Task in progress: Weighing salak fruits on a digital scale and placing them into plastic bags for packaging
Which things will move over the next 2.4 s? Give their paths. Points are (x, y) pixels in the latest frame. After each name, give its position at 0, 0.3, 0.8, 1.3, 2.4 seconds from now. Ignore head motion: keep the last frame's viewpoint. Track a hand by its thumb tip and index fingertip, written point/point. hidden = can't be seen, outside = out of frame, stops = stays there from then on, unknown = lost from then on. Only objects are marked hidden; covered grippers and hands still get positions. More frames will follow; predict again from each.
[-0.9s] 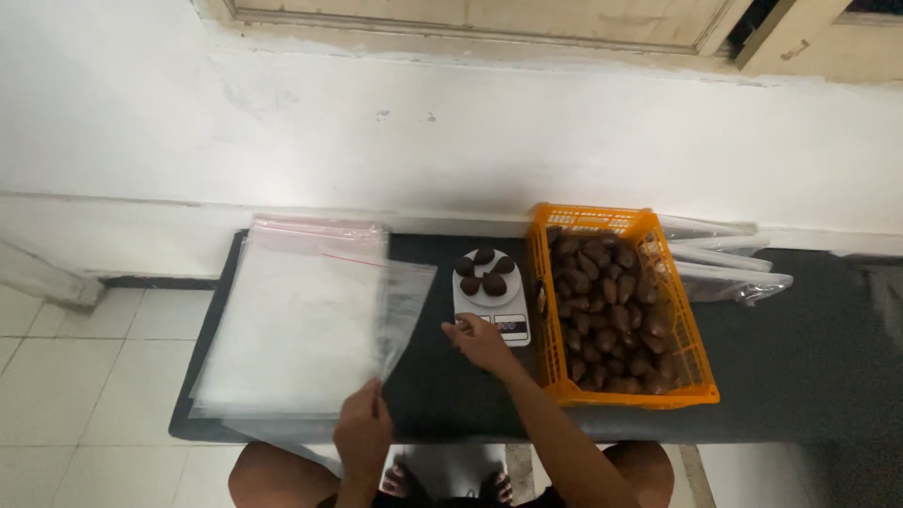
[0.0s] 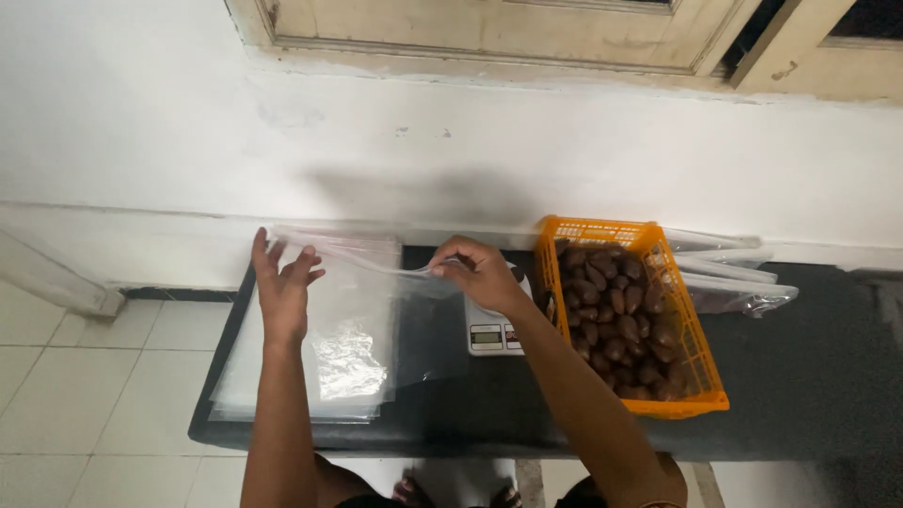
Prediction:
clear plastic zip bag: (375, 322) (377, 311) (385, 287) (382, 321) (383, 323)
left hand: (310, 248)/(261, 233) (308, 247)/(294, 238) (301, 356)/(301, 341) (338, 415)/(341, 399) (340, 408)/(338, 405)
right hand: (434, 267)/(433, 262) (450, 244)/(447, 237) (469, 309)/(466, 308) (458, 381)/(459, 370) (463, 379)/(459, 366)

